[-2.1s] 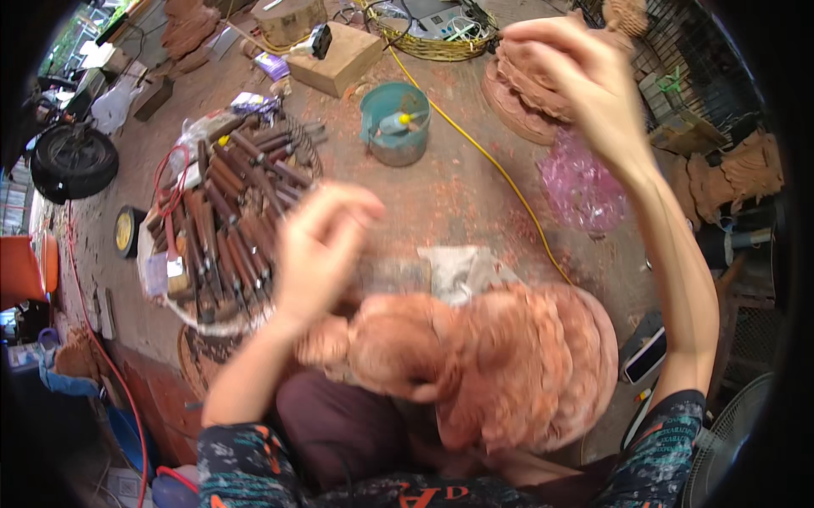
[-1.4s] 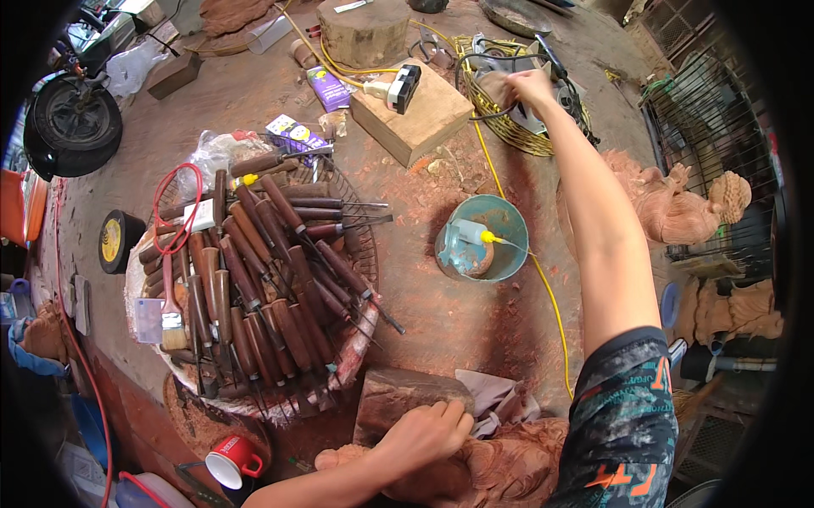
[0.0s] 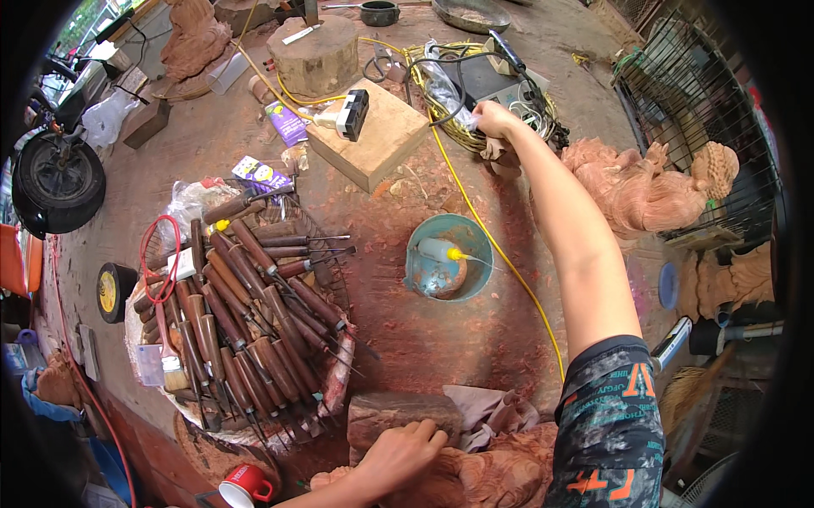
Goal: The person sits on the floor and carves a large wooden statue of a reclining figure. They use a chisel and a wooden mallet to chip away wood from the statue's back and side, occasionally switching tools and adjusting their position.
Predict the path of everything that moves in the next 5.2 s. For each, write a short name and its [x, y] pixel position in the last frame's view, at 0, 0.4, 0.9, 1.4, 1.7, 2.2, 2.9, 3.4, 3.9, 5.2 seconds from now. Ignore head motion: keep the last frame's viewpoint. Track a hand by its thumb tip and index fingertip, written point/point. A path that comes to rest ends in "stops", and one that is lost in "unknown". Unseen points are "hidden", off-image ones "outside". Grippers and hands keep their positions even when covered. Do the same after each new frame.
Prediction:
black sock: hidden hidden hidden hidden hidden hidden [631, 176] outside outside outside
beige sock: [501, 155] [497, 157] [485, 141] [521, 157] [536, 165] [569, 184] [641, 235] outside outside outside
left hand: [429, 450]/[433, 442] [428, 448]/[429, 442] [424, 449]/[423, 443] [423, 449]/[423, 442] [424, 450]/[423, 445] [427, 449]/[424, 446] [440, 433]/[447, 421] outside outside outside
right hand: [476, 124]/[469, 120] [478, 123]/[477, 125] [466, 116]/[465, 120] [498, 114]/[495, 114] [484, 128]/[478, 112] [485, 122]/[484, 118] [673, 132]/[661, 136] unknown

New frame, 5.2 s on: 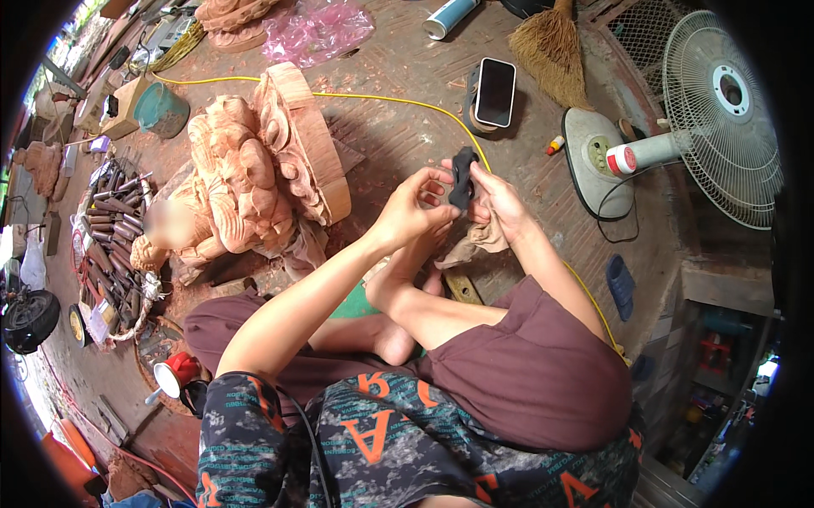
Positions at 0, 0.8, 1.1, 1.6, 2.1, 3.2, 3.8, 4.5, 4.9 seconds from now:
black sock: [462, 178] [417, 220] [413, 237] [393, 208] [389, 194] hidden hidden [414, 173] [414, 173]
beige sock: [477, 240] [471, 229] [467, 248] [470, 252] [470, 252] [424, 167] [360, 241] [385, 224] [406, 229]
left hand: [444, 212]/[450, 184] [397, 219]/[391, 212] [389, 235]/[385, 229] [369, 265]/[366, 259] [366, 252]/[357, 248] [404, 225]/[408, 215] [338, 225]/[355, 202] [368, 221]/[370, 216] [394, 241]/[383, 231]
right hand: [474, 161]/[447, 164] [444, 226]/[448, 221] [435, 257]/[438, 251] [416, 270]/[416, 264] [404, 253]/[407, 249] [469, 127]/[471, 94] [377, 245]/[385, 223] [396, 212]/[391, 209] [429, 218]/[433, 212]

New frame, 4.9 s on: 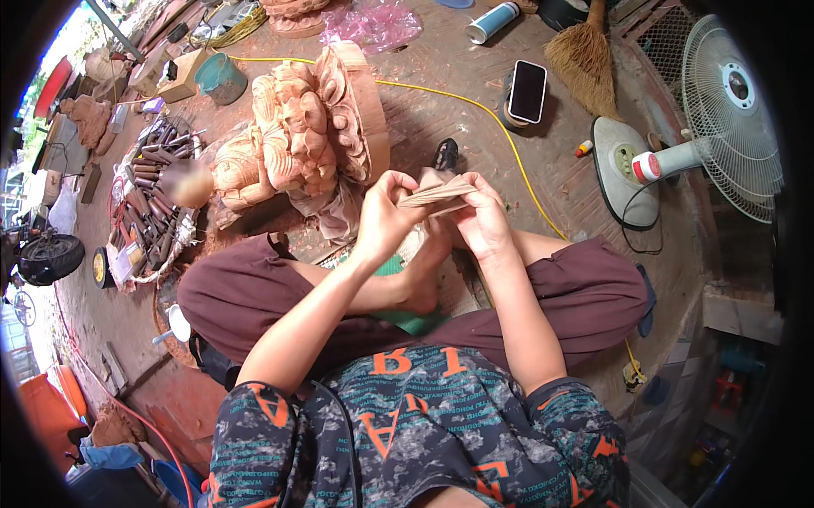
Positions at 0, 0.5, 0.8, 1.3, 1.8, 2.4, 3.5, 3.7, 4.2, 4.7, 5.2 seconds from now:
beige sock: [436, 196] [432, 207] [427, 192] [446, 215] [427, 203] [441, 202] [434, 167] [437, 170] [441, 172] [447, 166] [476, 164]
black fan cord with white plug: [640, 251] [640, 251] [640, 251] [640, 251] [640, 251] [640, 251] [640, 251] [640, 251] [640, 251] [640, 251] [682, 258]
left hand: [424, 201]/[415, 191] [425, 197]/[428, 195] [416, 187]/[408, 180] [429, 222]/[423, 216] [413, 202]/[406, 198] [411, 194]/[410, 192] [414, 199]/[409, 201] [410, 201]/[405, 202] [382, 201]/[376, 198] [439, 199]/[437, 200] [485, 219]/[487, 217]
right hand: [457, 186]/[462, 180] [449, 194]/[447, 188] [437, 193]/[444, 189] [459, 224]/[469, 228] [440, 212]/[447, 207] [450, 214]/[456, 211] [441, 197]/[448, 199] [444, 198]/[451, 196] [463, 215]/[465, 209] [759, 196]/[756, 187] unknown

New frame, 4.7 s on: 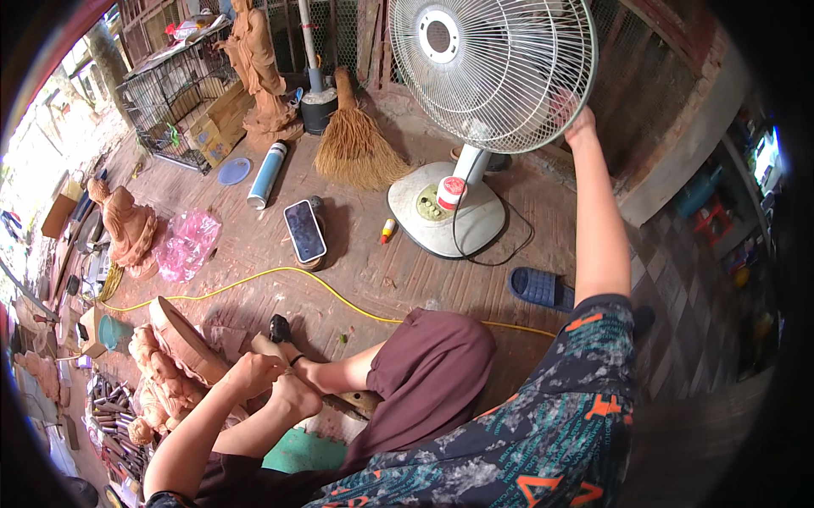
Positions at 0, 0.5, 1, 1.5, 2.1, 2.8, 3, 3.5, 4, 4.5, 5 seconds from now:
white electric fan: [481, 121] [481, 121] [481, 121] [481, 121] [481, 121] [481, 121] [481, 121] [481, 121] [481, 121] [482, 144] [504, 148]
black fan cord with white plug: [519, 248] [539, 229] [531, 266] [468, 342] [490, 356] [487, 389] [487, 392] [474, 403] [434, 271] stops
left hand: [276, 375]/[278, 374] [300, 376]/[305, 372] [530, 345]/[533, 263] [359, 334]/[369, 333] [435, 303]/[455, 288] [329, 348]/[344, 325] [323, 350]/[340, 331] [328, 352]/[343, 335] [266, 396]/[274, 382] [281, 393]/[286, 382] [273, 377]/[275, 365]
right hand: [564, 93]/[556, 88] [638, 27]/[629, 24] [636, 238]/[638, 221] [601, 313]/[596, 315] [660, 334]/[656, 341] [614, 349]/[623, 351] [613, 348]/[621, 349] [612, 356]/[620, 359] [431, 255]/[432, 233] [391, 230]/[384, 211] [417, 235]/[409, 217]

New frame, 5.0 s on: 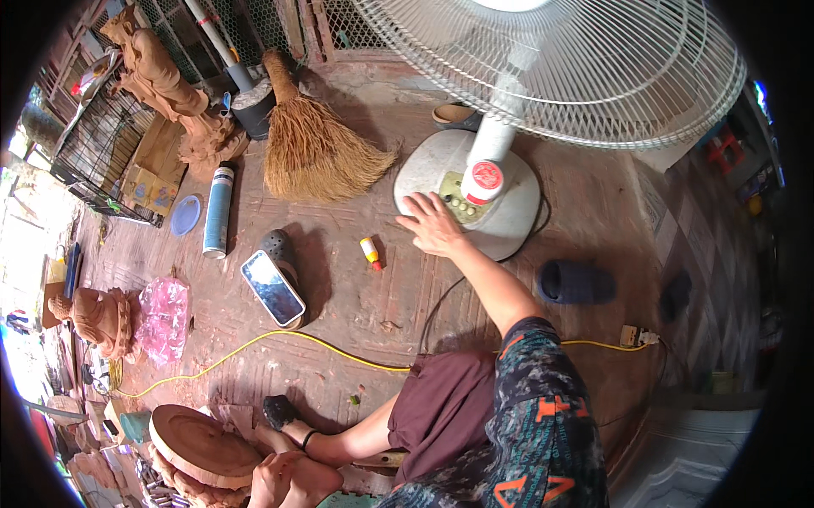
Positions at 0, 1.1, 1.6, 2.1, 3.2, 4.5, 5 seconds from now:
white electric fan: [509, 108] [578, 5] [480, 120] [478, 206] stops
left hand: [296, 462]/[295, 447] [276, 458]/[259, 439] [258, 500]/[256, 491] outside outside outside outside

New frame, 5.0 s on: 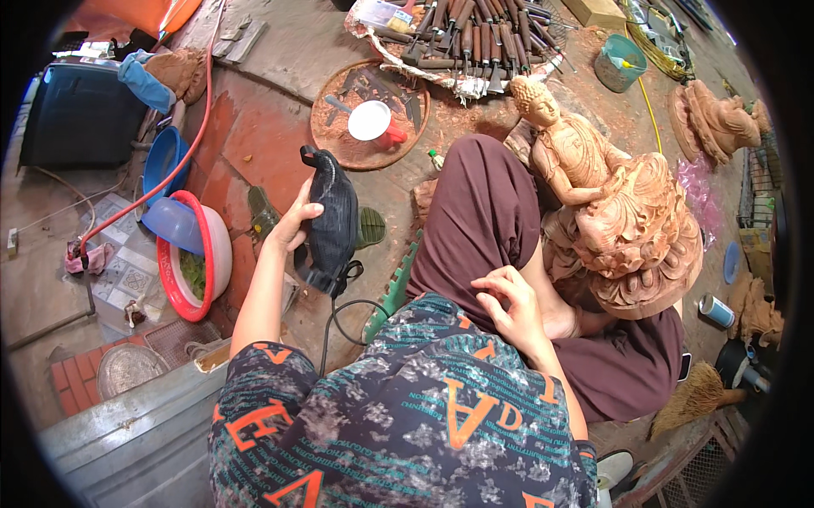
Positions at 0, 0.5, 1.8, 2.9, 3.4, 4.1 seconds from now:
black waist bag: [331, 226] [446, 294] [443, 289] [387, 251] [375, 241] [354, 241]
left hand: [322, 209]/[323, 173] [434, 289]/[485, 233] [361, 230]/[344, 208] [393, 292]/[381, 224] [372, 254]/[363, 208] [363, 231]/[359, 227]
right hand: [482, 296]/[479, 283] [512, 259]/[509, 229] [495, 223]/[488, 231] [409, 190]/[406, 196] [575, 309]/[564, 297] [675, 377]/[677, 371]

